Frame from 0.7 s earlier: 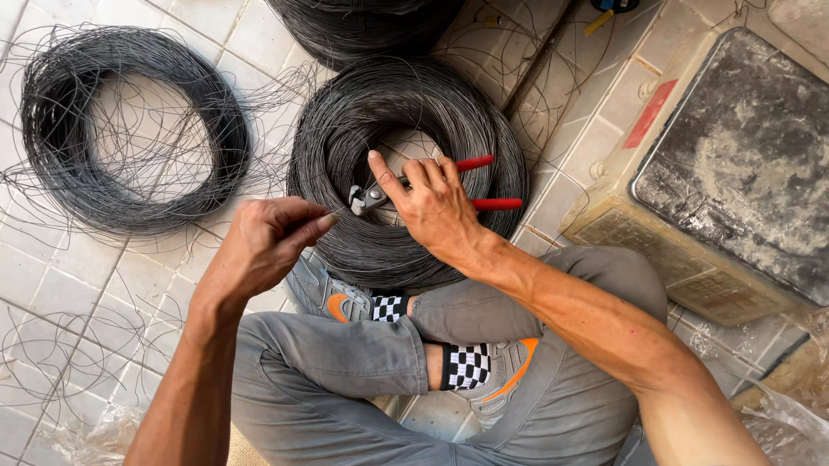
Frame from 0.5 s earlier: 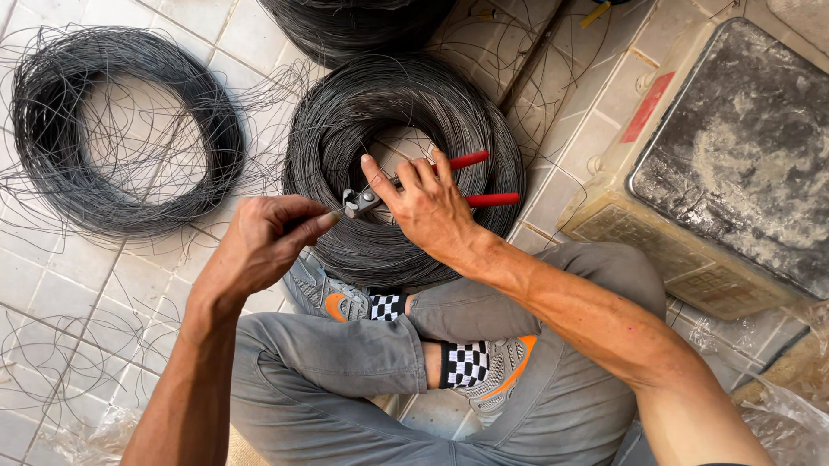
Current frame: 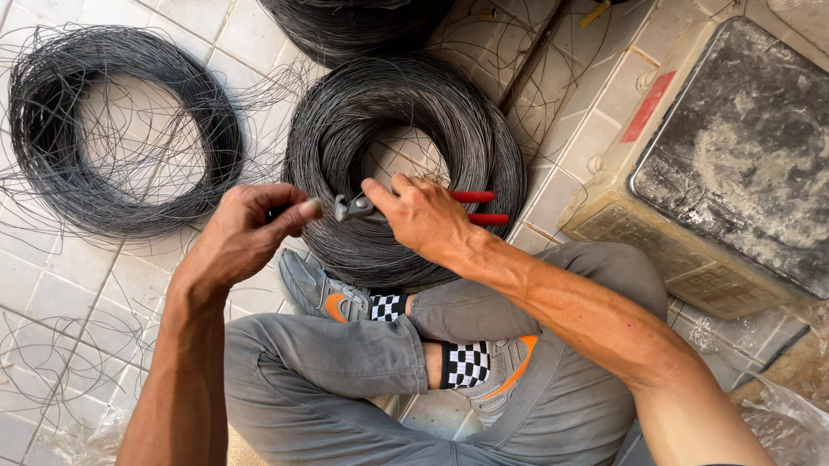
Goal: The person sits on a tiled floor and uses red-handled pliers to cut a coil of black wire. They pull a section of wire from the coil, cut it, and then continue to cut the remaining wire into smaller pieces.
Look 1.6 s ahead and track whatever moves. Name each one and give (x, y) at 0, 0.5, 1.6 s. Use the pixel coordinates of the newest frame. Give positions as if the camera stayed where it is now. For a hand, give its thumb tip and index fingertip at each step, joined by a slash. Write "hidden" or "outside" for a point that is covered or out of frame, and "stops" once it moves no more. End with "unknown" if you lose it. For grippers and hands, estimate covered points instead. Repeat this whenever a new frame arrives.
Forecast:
red-handled cutting pliers: (412, 207) (448, 192) (423, 230)
loose strands of black wire: (275, 188) (256, 130) (131, 104)
left hand: (316, 209)/(317, 221) (296, 196)/(271, 132) (120, 103)/(71, 113)
right hand: (390, 199)/(360, 178) (422, 186)/(406, 171) (412, 223)/(394, 223)

